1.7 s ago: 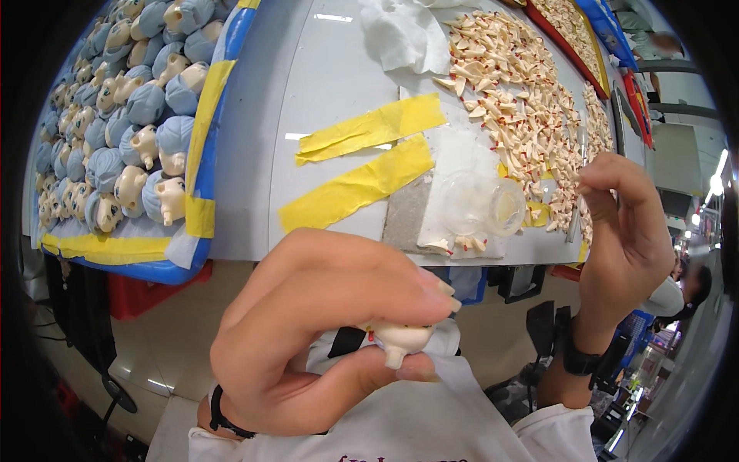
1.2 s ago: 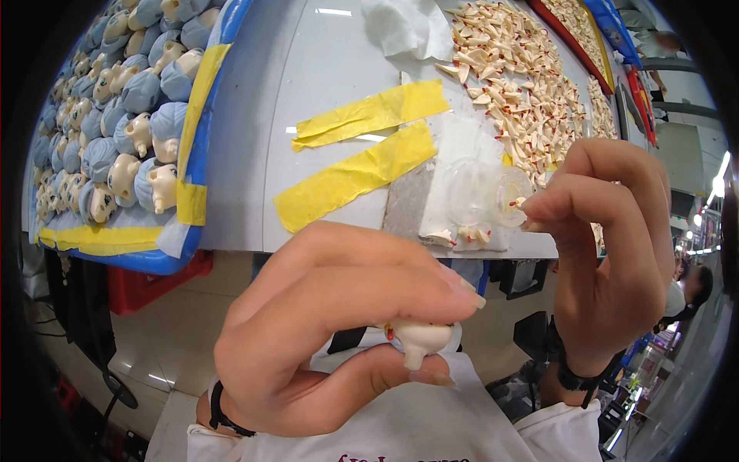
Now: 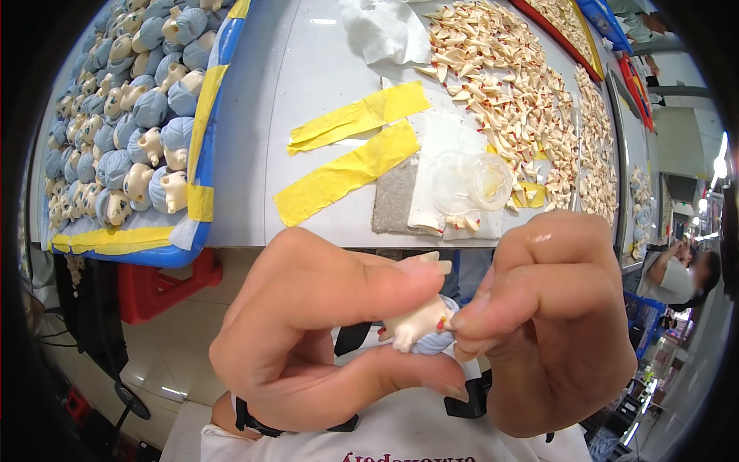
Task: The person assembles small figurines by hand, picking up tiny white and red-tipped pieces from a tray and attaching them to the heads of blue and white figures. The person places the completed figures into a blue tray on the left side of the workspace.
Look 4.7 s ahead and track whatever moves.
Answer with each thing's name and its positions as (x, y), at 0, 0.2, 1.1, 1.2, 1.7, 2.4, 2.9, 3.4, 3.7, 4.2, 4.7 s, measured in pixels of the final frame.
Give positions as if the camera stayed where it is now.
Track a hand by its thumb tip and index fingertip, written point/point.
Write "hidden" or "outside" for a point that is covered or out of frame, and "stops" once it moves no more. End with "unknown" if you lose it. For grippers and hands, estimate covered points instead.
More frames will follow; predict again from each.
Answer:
blue-haired doll head: (423, 327) (439, 329) (640, 216) (653, 224) hidden hidden hidden hidden hidden hidden hidden
blue-haired doll head: hidden hidden hidden hidden hidden hidden (134, 27) hidden (309, 319) (392, 301) (426, 321)
red-tipped cream ear piece: hidden hidden hidden hidden hidden hidden hidden hidden (575, 169) (486, 186) (463, 339)
left hand: (446, 382)/(404, 276) (463, 383)/(424, 286) (374, 327)/(326, 269) (122, 212)/(85, 150) (123, 165)/(122, 108) (107, 142)/(118, 101) (133, 40)/(140, 20) unknown
right hand: (469, 297)/(489, 301) (475, 305)/(487, 311) (646, 230)/(641, 207) (656, 221)/(651, 210) (645, 187)/(649, 165) (612, 140)/(614, 133) (650, 158)/(645, 157) (651, 176)/(652, 167) (580, 174)/(597, 153) (511, 173)/(521, 148) (453, 337)/(500, 317)

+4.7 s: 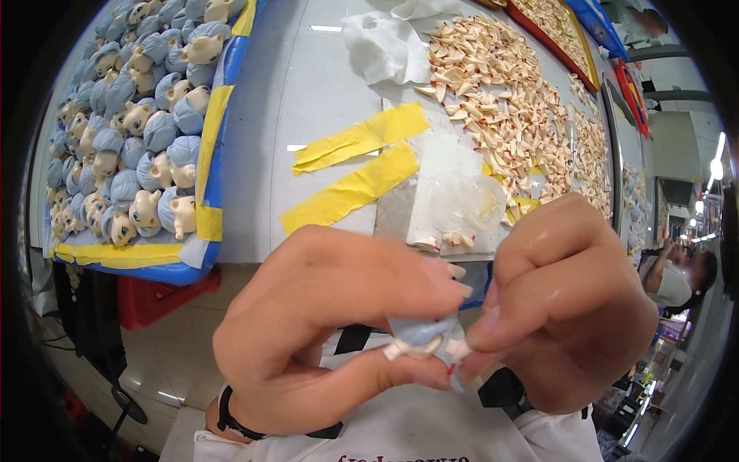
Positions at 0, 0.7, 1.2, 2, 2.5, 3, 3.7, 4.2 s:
blue-haired doll head: (423, 334) (369, 297) (369, 295) (380, 309) (378, 306) (376, 303) (341, 297) (399, 312)
red-tipped cream ear piece: (457, 350) (387, 302) (389, 299) hidden hidden hidden hidden (359, 308)
red-tipped cream ear piece: hidden hidden (570, 123) hidden hidden (576, 176) (504, 215) (508, 270)
left hand: (438, 383)/(421, 300) (399, 323)/(375, 264) (404, 320)/(382, 252) (411, 350)/(407, 278) (396, 344)/(389, 308) (388, 332)/(390, 276) (385, 355)/(342, 266) (427, 400)/(371, 260)
right hand: (448, 348)/(492, 331) (567, 162)/(569, 137) (583, 126)/(579, 118) (609, 197)/(603, 184) (603, 177)/(600, 170) (588, 182)/(589, 170) (525, 213)/(536, 205) (513, 274)/(528, 255)

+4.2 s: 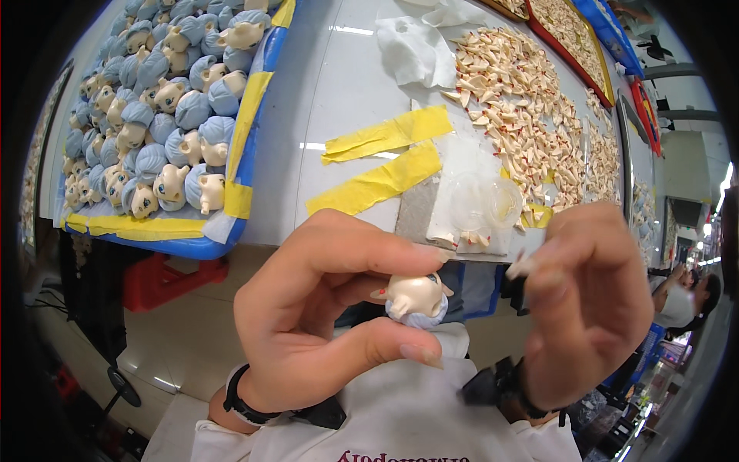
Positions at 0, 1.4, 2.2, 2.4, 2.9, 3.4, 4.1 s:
blue-haired doll head: (417, 299) (643, 234) hidden hidden hidden hidden hidden
blue-haired doll head: hidden hidden (169, 96) (141, 102) (86, 121) (190, 272) (340, 361)
red-tipped cream ear piece: hidden hidden hidden hidden hidden (599, 193) (570, 220)
left hand: (438, 385)/(393, 250) (138, 190)/(111, 115) (146, 126)/(158, 56) (132, 136)/(128, 88) (87, 130)/(86, 99) (218, 361)/(145, 240) (364, 382)/(347, 345)
right hand: (523, 271)/(537, 255) (642, 236)/(642, 219) (613, 199)/(615, 192) (631, 195)/(629, 189) (637, 205)/(640, 199) (608, 196)/(622, 185) (573, 220)/(587, 211)

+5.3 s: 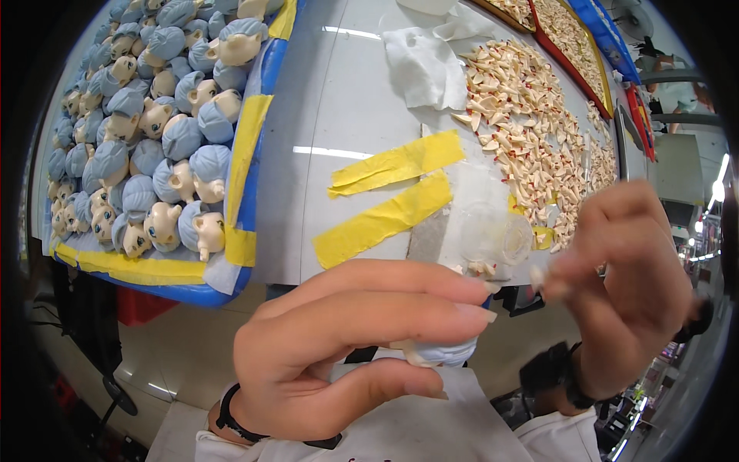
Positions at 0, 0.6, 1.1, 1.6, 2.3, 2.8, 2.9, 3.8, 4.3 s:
blue-haired doll head: (441, 350) (479, 353) (421, 310) (388, 300) (375, 318) (392, 331) (391, 341) (422, 321) (457, 332)
red-tipped cream ear piece: (538, 276) (499, 374) (446, 322) (413, 314) (397, 334) (396, 349) (392, 354) (418, 338) (435, 327)
red-tipped cream ear piece: hidden hidden hidden hidden hidden (607, 261) (592, 248) (523, 244) (516, 240)
left hand: (448, 395)/(446, 324) (472, 363)/(491, 349) (439, 352)/(417, 274) (421, 337)/(388, 270) (414, 367)/(364, 284) (430, 379)/(398, 295) (428, 381)/(402, 310) (448, 375)/(424, 286) (500, 391)/(444, 282)
right hand: (538, 289)/(570, 270) (499, 340)/(527, 366) (573, 171)/(575, 147) (601, 162)/(606, 153) (626, 193)/(627, 178) (597, 275)/(607, 242) (587, 259)/(606, 237) (549, 240)/(560, 232) (550, 240)/(563, 236)

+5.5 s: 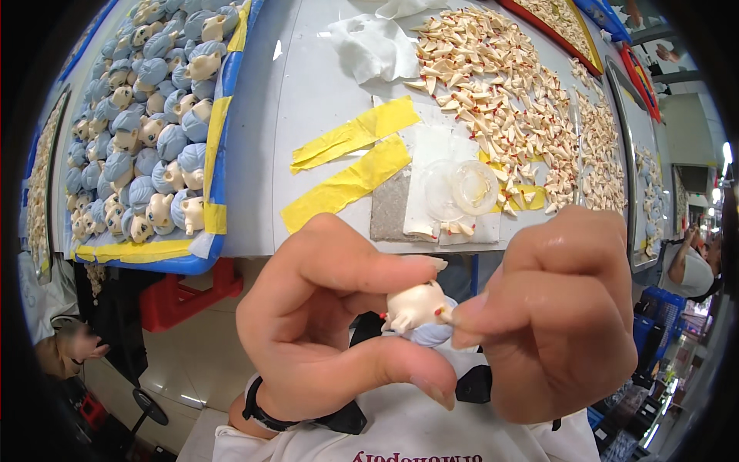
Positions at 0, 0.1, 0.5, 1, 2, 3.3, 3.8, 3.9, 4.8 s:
blue-haired doll head: (420, 313) (422, 319) (458, 313) (660, 203) hidden hidden hidden hidden hidden
blue-haired doll head: hidden hidden hidden hidden (100, 141) (116, 170) (106, 186) (112, 190) (89, 194)
translucent glue bottle: outside outside outside outside (616, 83) (600, 177) (613, 111) (568, 49) outside
red-tipped cream ear piece: (446, 313) (448, 315) (483, 312) hidden hidden hidden hidden hidden hidden
left hand: (444, 420)/(393, 270) (437, 415)/(385, 279) (479, 353)/(469, 293) (147, 204)/(101, 140) (108, 152)/(99, 127) (121, 185)/(106, 147) (116, 194)/(93, 162) (122, 196)/(100, 161) (65, 219)/(81, 169)
right hand: (458, 306)/(484, 302) (457, 307)/(476, 306) (475, 384)/(492, 274) (661, 208)/(665, 190) (643, 88)/(579, 63) (614, 193)/(599, 143) (629, 118)/(594, 77) (580, 48)/(563, 11) (507, 53)/(507, 39)

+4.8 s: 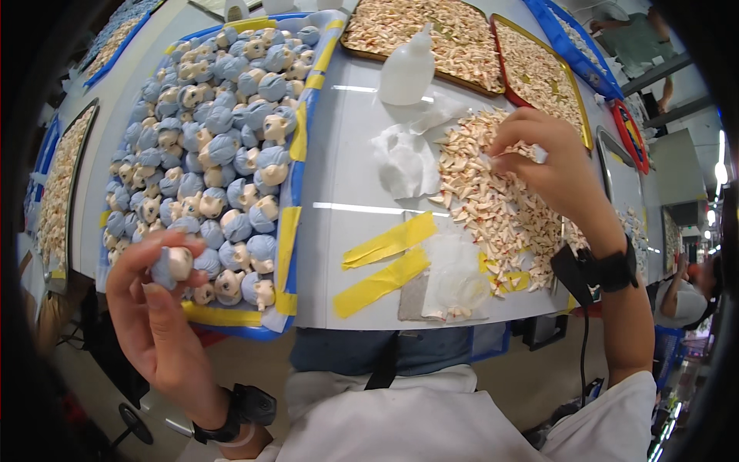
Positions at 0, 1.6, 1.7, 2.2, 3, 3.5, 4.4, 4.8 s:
blue-haired doll head: (171, 266) (364, 357) (360, 357) (385, 369) (400, 366) (435, 371) (393, 343) (400, 342)
red-tipped cream ear piece: hidden hidden hidden hidden (482, 288) (459, 370) (410, 352) (416, 349)
left hand: (151, 287)/(154, 236) (395, 398)/(359, 333) (393, 403)/(355, 332) (405, 400)/(385, 348) (415, 423)/(391, 340) (457, 410)/(413, 328) (413, 379)/(360, 325) (411, 375)/(369, 312)
right hand: (508, 158)/(509, 146) (566, 295)/(572, 286) (568, 301)/(575, 292) (574, 289)/(578, 281) (508, 287)/(508, 286) (455, 376)/(479, 361) (580, 256)/(579, 242) (602, 237)/(603, 230)

